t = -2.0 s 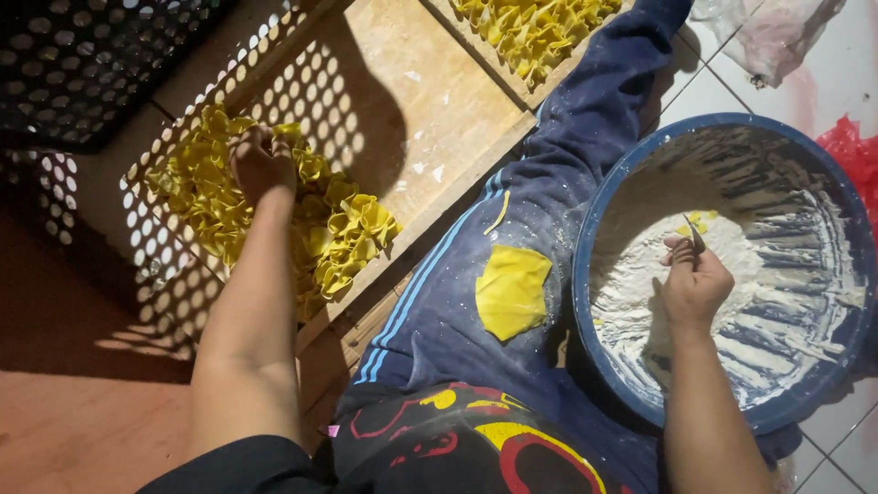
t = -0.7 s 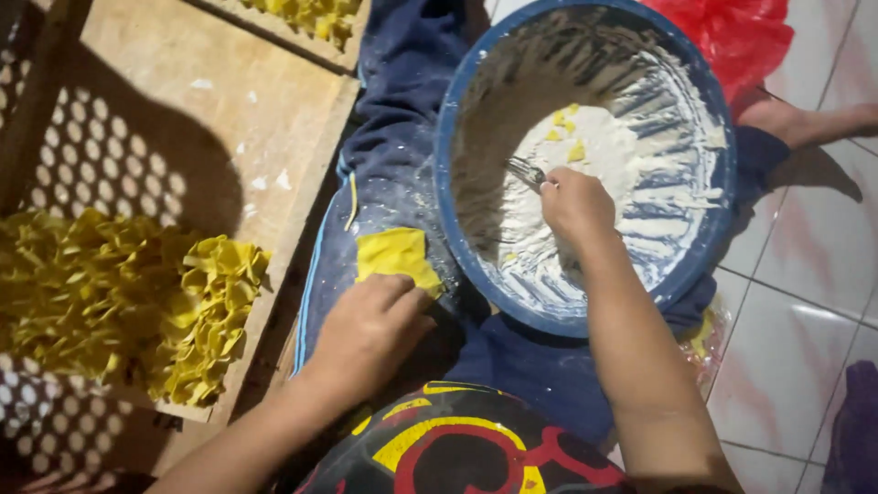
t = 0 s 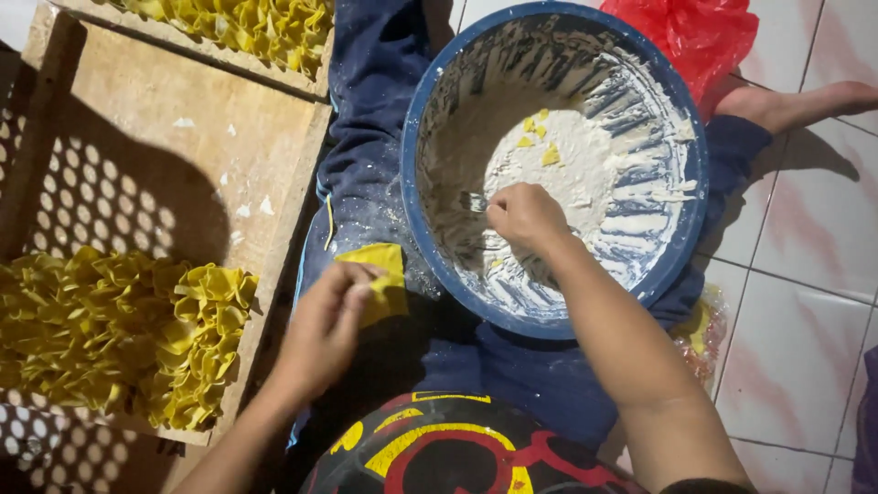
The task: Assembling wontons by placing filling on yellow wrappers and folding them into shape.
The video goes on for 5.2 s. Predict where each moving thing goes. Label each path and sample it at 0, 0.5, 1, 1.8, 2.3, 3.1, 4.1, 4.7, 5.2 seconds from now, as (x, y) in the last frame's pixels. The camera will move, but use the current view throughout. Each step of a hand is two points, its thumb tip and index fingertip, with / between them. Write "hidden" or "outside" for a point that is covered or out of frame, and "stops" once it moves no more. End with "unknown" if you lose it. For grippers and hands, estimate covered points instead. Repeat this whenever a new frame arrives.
metal fork: (479, 203) (487, 198) (488, 171) (518, 179) (488, 216) (532, 144) (529, 229) (525, 217) (567, 197)
yellow wonton wrapper: (373, 272) (361, 245) (391, 214) (423, 128) (435, 136) (443, 136) (480, 174) (492, 190) (512, 173)
left hand: (368, 289)/(369, 295) (333, 238)/(346, 224) (372, 191)/(383, 180) (389, 101)/(418, 98) (408, 114)/(443, 114) (422, 115)/(459, 115) (448, 123)/(494, 139) (478, 154)/(492, 206) (473, 157)/(495, 159)
right hand: (495, 213)/(492, 220) (501, 206)/(503, 214) (503, 194)/(498, 200) (529, 186)/(527, 189) (502, 225)/(510, 230) (543, 157)/(535, 153) (499, 195)/(494, 186) (502, 194)/(501, 188) (530, 172)/(528, 169)

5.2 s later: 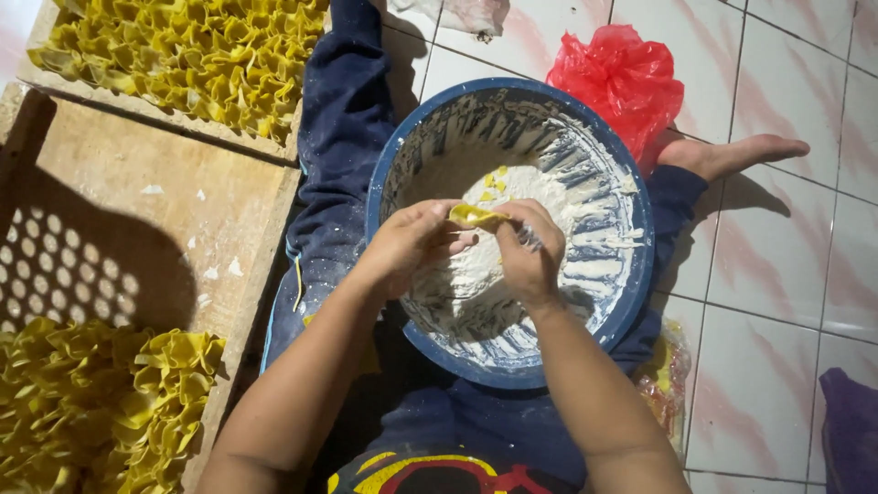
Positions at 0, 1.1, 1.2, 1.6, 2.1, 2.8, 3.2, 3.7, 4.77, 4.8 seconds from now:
metal fork: (525, 236) (516, 216) (509, 222) (510, 231) (524, 210) (497, 196) (486, 206) (483, 209) (505, 215) (510, 221)
yellow wonton wrapper: (476, 217) (464, 221) (464, 220) (480, 217) (452, 217) (216, 281) outside hidden hidden hidden
stack of yellow wonton wrappers: (359, 350) (359, 350) (359, 350) (359, 350) (359, 350) (359, 350) (359, 350) (359, 350) (350, 313) (357, 311)
left hand: (439, 205)/(459, 205) (456, 217)/(455, 204) (455, 217)/(454, 204) (472, 241)/(479, 208) (448, 222)/(456, 188) (223, 286)/(214, 278) (9, 324)/(7, 330) (32, 313)/outside (374, 333)/(371, 329) (373, 330)/(370, 326)
right hand: (491, 216)/(489, 213) (482, 218)/(476, 212) (484, 218)/(471, 217) (474, 221)/(471, 223) (504, 209)/(499, 201) (488, 208)/(492, 205) (482, 218)/(488, 216) (479, 221)/(482, 217) (501, 236)/(497, 233) (503, 242)/(500, 241)

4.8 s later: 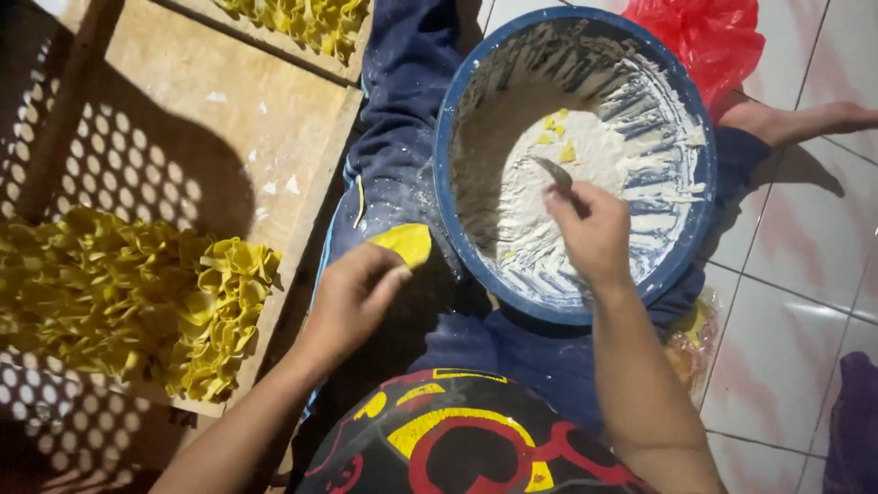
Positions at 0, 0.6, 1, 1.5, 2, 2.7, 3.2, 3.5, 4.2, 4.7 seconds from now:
metal fork: (560, 177) (536, 282) (521, 289) (527, 287) (528, 283) (522, 288) (580, 253) (596, 257) (491, 267) (573, 244)
yellow wonton wrapper: (403, 244) (476, 274) (478, 280) (482, 271) (486, 268) (483, 274) (438, 253) (367, 240) (448, 257) (424, 263)
stack of yellow wonton wrappers: (405, 247) (480, 286) (482, 286) (482, 275) (485, 270) (481, 280) (513, 257) (551, 259) (447, 257) (494, 266)
left hand: (404, 276)/(401, 271) (470, 280)/(466, 280) (472, 282)/(469, 280) (482, 286)/(481, 282) (494, 291)/(493, 289) (480, 289)/(483, 285) (401, 251)/(401, 249) (344, 240)/(342, 241) (465, 295)/(467, 294) (380, 258)/(395, 250)
right hand: (548, 200)/(545, 198) (503, 281)/(505, 272) (485, 308)/(498, 283) (488, 298)/(499, 278) (499, 288)/(504, 279) (502, 285)/(502, 282) (555, 255)/(549, 251) (566, 257)/(556, 255) (467, 285)/(466, 278) (547, 255)/(540, 252)

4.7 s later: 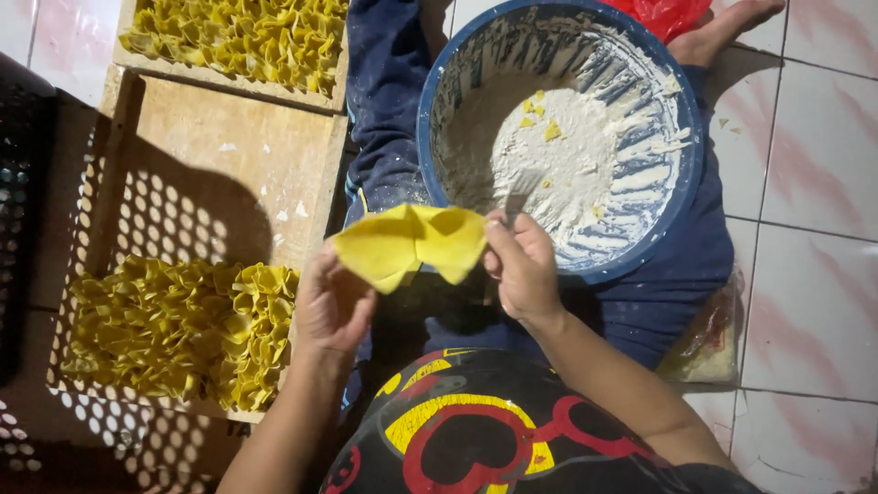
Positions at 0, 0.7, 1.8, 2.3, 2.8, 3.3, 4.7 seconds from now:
metal fork: (514, 203) (504, 217) (677, 199) (651, 204) (663, 198) (656, 202) (622, 236)
yellow wonton wrapper: (376, 247) (361, 266) (384, 249) (382, 250) (383, 254) (385, 256) (379, 243)
stack of yellow wonton wrappers: (451, 240) (387, 284) stops
left hand: (330, 248)/(347, 239) (339, 256)/(342, 239) (361, 237)/(378, 225) (360, 238)/(383, 227) (357, 239)/(386, 228) (357, 240)/(388, 229) (347, 228)/(383, 219)
right hand: (489, 218)/(485, 217) (525, 250)/(516, 224) (734, 198)/(743, 204) (676, 213)/(680, 228) (686, 204)/(691, 216) (670, 208)/(683, 220) (636, 242)/(647, 247)

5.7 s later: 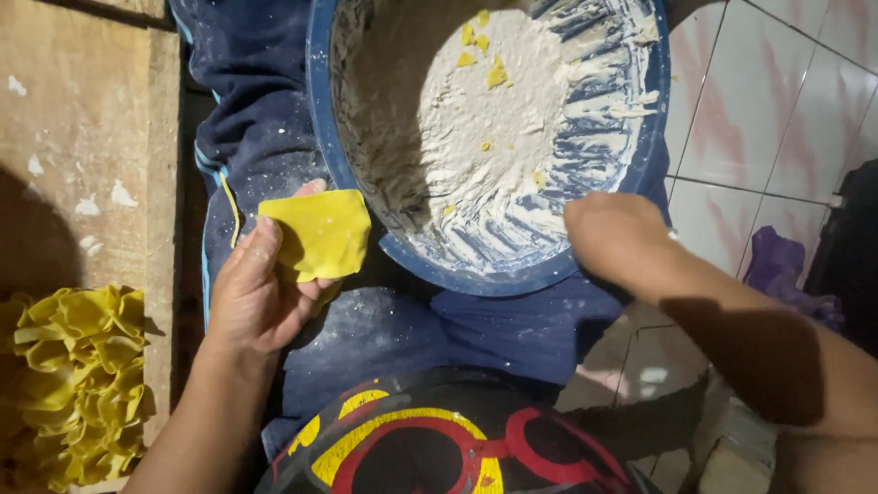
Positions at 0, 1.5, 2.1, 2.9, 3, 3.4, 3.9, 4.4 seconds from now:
metal fork: (573, 215) hidden hidden (528, 210) (548, 220) (518, 225) (422, 217) (421, 221)
yellow wonton wrapper: (317, 235) (319, 234) (318, 231) (308, 231) (308, 231) (309, 237) (381, 194) (351, 186)
left hand: (266, 220)/(316, 196) (263, 219)/(310, 203) (262, 215)/(311, 197) (251, 215)/(303, 192) (250, 217)/(301, 196) (258, 227)/(296, 198) (309, 177)/(363, 168) (252, 168)/(326, 142)
right hand: (591, 229)/(595, 236) (572, 225)/(572, 238) (554, 227)/(554, 237) (539, 214)/(536, 221) (552, 221)/(546, 225) (529, 230)/(514, 220) (455, 243)/(449, 225) (463, 248)/(456, 241)

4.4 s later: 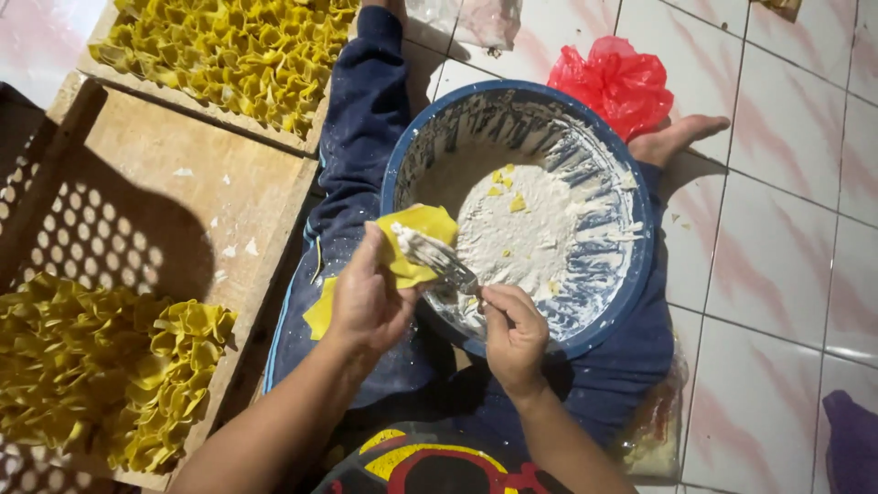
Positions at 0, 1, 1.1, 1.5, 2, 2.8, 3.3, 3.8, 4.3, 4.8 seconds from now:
metal fork: (457, 274) (485, 302) (486, 308) (478, 319) (518, 297) (487, 315) (509, 271) (505, 259) (502, 255) (472, 277)
yellow wonton wrapper: (416, 244) (448, 267) (447, 270) (435, 287) (443, 270) (439, 286) (436, 279) (439, 285) (441, 289) (443, 280)
left hand: (364, 222)/(407, 219) (426, 243)/(469, 265) (438, 249)/(469, 283) (425, 241)/(466, 274) (428, 265)/(449, 264) (443, 288)/(445, 265) (427, 280)/(437, 257) (434, 291)/(439, 265) (434, 298)/(441, 276) (430, 292)/(437, 269)
right hand: (485, 300)/(480, 292) (454, 275)/(453, 264) (455, 273)/(454, 266) (446, 283)/(451, 266) (458, 272)/(468, 267) (438, 288)/(438, 280) (458, 272)/(452, 263) (457, 278)/(454, 275) (450, 291)/(449, 277) (435, 299)/(451, 274)

